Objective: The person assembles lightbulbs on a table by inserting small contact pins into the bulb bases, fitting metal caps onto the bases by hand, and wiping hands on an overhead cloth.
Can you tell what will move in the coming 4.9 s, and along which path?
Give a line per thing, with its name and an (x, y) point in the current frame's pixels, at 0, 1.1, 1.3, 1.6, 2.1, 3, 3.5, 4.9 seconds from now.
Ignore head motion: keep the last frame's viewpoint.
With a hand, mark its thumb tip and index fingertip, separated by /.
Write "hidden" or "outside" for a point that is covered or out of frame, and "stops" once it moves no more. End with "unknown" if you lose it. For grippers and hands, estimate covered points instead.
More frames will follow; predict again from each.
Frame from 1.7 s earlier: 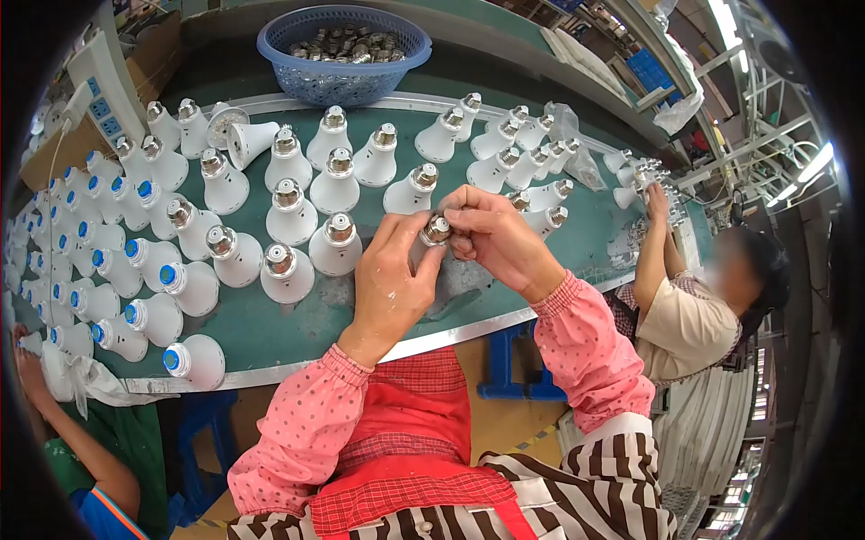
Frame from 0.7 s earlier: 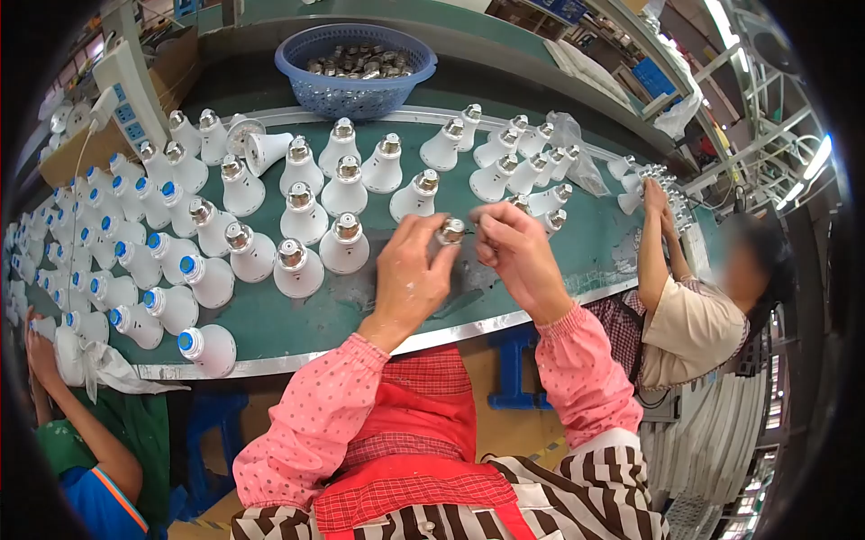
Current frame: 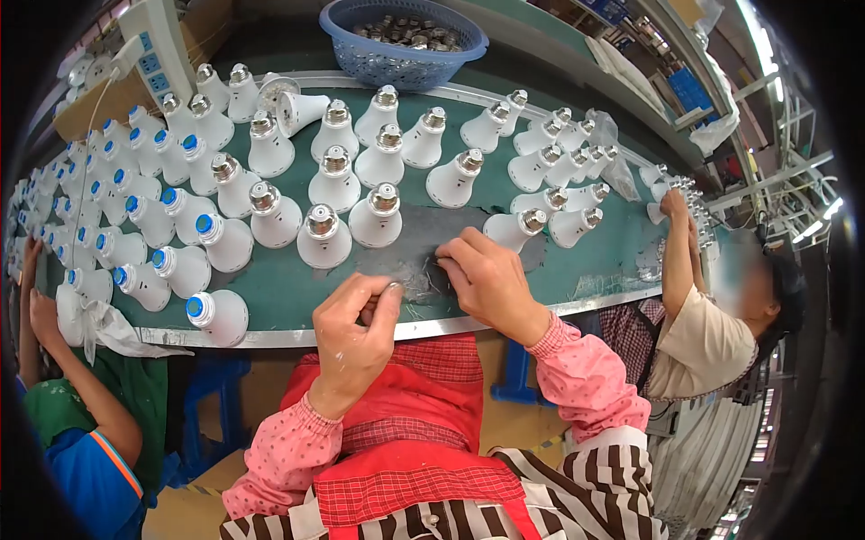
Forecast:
thin metal contact pin: hidden (442, 272) (448, 275) (447, 284) (436, 293) hidden hidden (471, 310)
left hand: (392, 290)/(393, 288) (429, 282)/(432, 277) (436, 284)/(437, 279) (439, 296)/(436, 300) (426, 306)/(423, 310) outside unknown
right hand: (446, 265)/(448, 257) (451, 273)/(449, 269) (458, 283)/(462, 274) (460, 287)/(463, 280) (451, 299)/(451, 291) (448, 307)/(451, 305) (476, 314)/(480, 313) (484, 317)/(495, 312)

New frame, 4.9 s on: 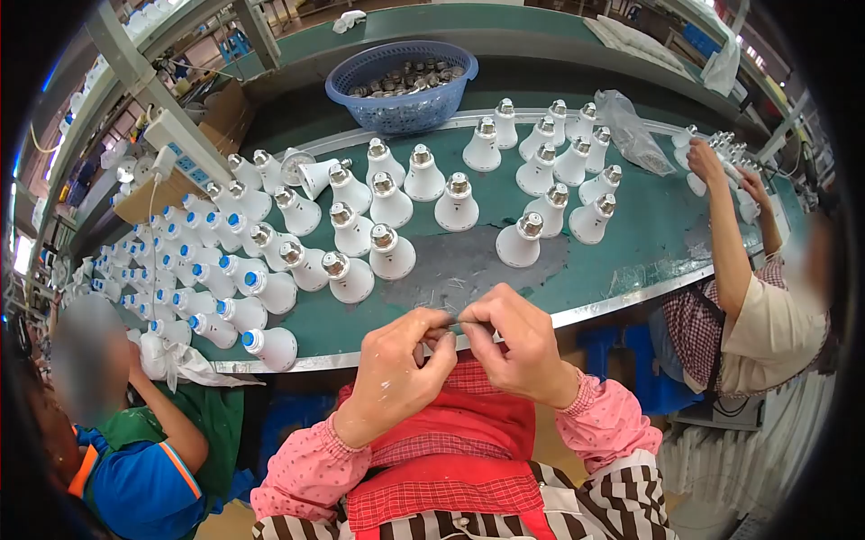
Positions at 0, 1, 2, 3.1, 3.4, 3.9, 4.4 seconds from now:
white bulb with metal cap: (457, 204) (457, 204) (457, 204) (457, 204) (457, 204) (460, 203) (475, 244)
thin metal contact pin: (456, 321) (447, 323) hidden (461, 310) (457, 306) (480, 211) hidden
left hand: (448, 338)/(447, 322) (434, 334)/(439, 340) (450, 317)/(457, 328) (457, 317)/(466, 329) (454, 311)/(460, 325) (464, 211)/(442, 183) (475, 245)/(462, 216)
right hand: (471, 326)/(472, 320) (459, 325)/(461, 312) (471, 311)/(468, 305) (476, 313)/(469, 305) (470, 306)/(465, 300) (487, 205)/(490, 203) (485, 215)/(486, 207)

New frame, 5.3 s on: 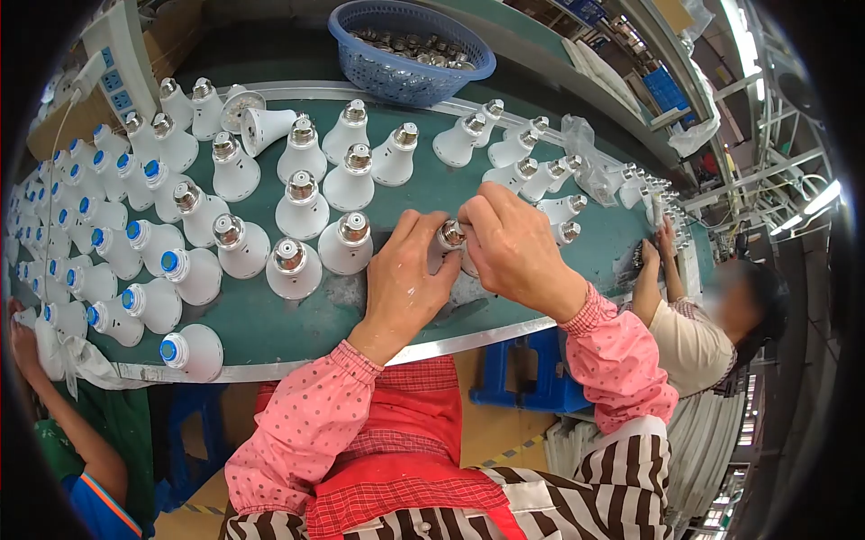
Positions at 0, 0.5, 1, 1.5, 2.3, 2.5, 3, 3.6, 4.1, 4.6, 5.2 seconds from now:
white bulb with metal cap: (447, 246) (447, 244) (446, 245) (468, 201) (458, 208) stops
thin metal contact pin: hidden hidden hidden hidden hidden hidden hidden (432, 306) (417, 307) (418, 314) (409, 335)
left hand: (452, 254)/(445, 221) (451, 255)/(442, 221) (453, 253)/(443, 220) (463, 221)/(454, 184) (373, 313)/(372, 311) (378, 316)/(377, 306) (427, 320)/(420, 317) (432, 318)/(429, 314) (409, 314)/(406, 316) (412, 322)/(407, 327) (398, 342)/(401, 346)
right hand: (477, 239)/(476, 225) (467, 221)/(471, 222) (456, 222)/(465, 223) (510, 244)/(512, 236) (433, 285)/(432, 276) (428, 289)/(426, 275) (453, 321)/(457, 313) (457, 325)/(459, 316) (438, 320)/(438, 310) (435, 318)/(438, 312) (448, 368)/(447, 358)

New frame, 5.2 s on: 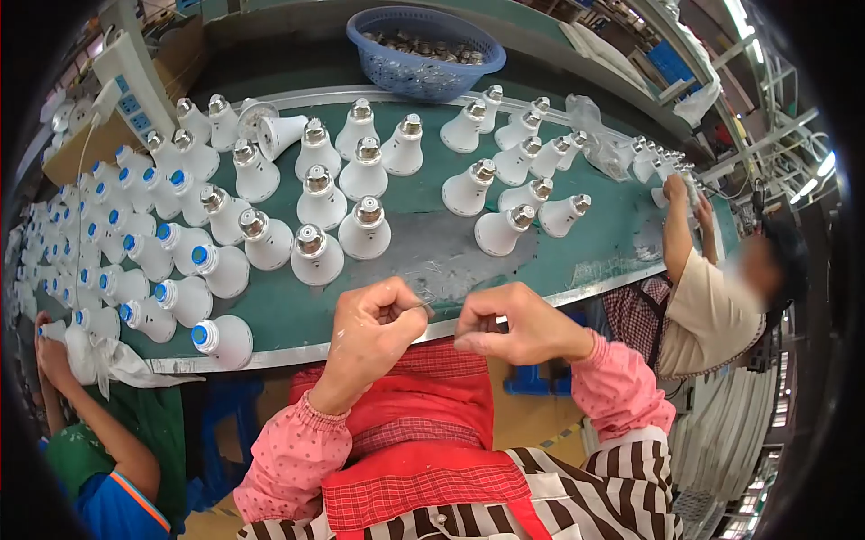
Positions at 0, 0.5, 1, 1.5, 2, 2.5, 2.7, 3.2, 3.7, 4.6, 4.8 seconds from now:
thin metal contact pin: (426, 308) (438, 304) (428, 300) (430, 308) (422, 309) (410, 305) (405, 304) (374, 198) hidden hidden hidden
left hand: (416, 315)/(419, 319) (435, 314)/(430, 323) (422, 312)/(425, 318) (428, 316)/(427, 327) (416, 318)/(420, 329) (413, 316)/(407, 327) (403, 316)/(401, 323) (374, 236)/(340, 187) (374, 237)/(348, 193) stops
right hand: (466, 340)/(465, 330) (449, 303)/(452, 298) (440, 306)/(436, 296) (443, 308)/(440, 302) (437, 309)/(434, 305) (427, 308)/(417, 310) (418, 305)/(415, 298) (389, 199)/(387, 195) (380, 206)/(377, 193) (374, 201)/(369, 191) (376, 200)/(382, 194)

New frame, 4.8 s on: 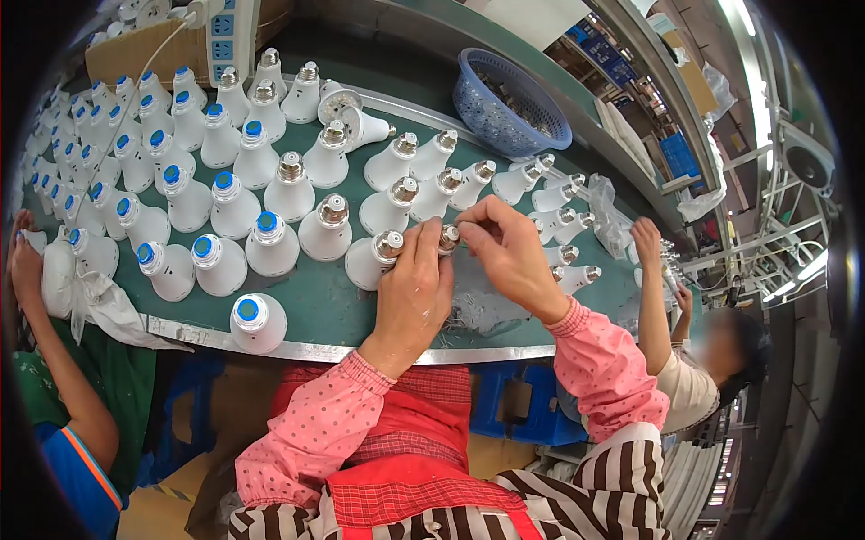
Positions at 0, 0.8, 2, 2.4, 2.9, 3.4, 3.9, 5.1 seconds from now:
white bulb with metal cap: (442, 243) (442, 245) (460, 253) stops
left hand: (443, 261)/(438, 220) (445, 262)/(442, 219) (449, 269)/(450, 235) (463, 305)/(467, 296) (463, 315)/(454, 320) (458, 323)/(452, 328) (448, 315)/(446, 320) (384, 280)/(371, 243)
right hand: (460, 229)/(464, 226) (457, 224)/(461, 229) (478, 298)/(482, 289) (481, 307)/(483, 295) (478, 316)/(484, 308) (474, 323)/(481, 314) (467, 318)/(471, 303) (430, 255)/(434, 247)

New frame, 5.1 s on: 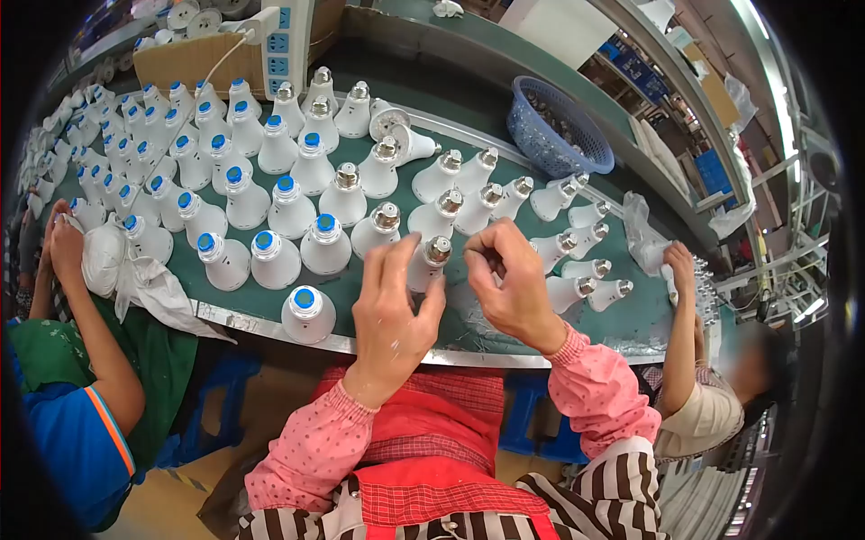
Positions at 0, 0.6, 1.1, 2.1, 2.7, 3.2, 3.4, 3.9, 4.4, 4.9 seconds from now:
white bulb with metal cap: (427, 265) (434, 261) (433, 262) (431, 263) (430, 263) (428, 262) (428, 263) (420, 265) (427, 274) (450, 273)
blue plastic basket of metal caps: (558, 130) (558, 130) (558, 130) (558, 130) (558, 130) (558, 130) (558, 130) (558, 130) (553, 121) (529, 123)
left hand: (430, 281)/(420, 246) (438, 270)/(428, 232) (436, 270)/(427, 234) (436, 270)/(427, 235) (437, 270)/(429, 234) (437, 270)/(429, 234) (437, 269)/(430, 236) (441, 268)/(434, 238) (453, 276)/(446, 242) (469, 277)/(467, 246)
right hand: (472, 260)/(476, 252) (459, 245)/(460, 233) (455, 250)/(455, 234) (442, 231)/(447, 235) (446, 238)/(452, 235) (443, 239)/(454, 239) (446, 238)/(456, 237) (513, 176)/(516, 164) (529, 141)/(528, 124) (573, 233)/(570, 218)

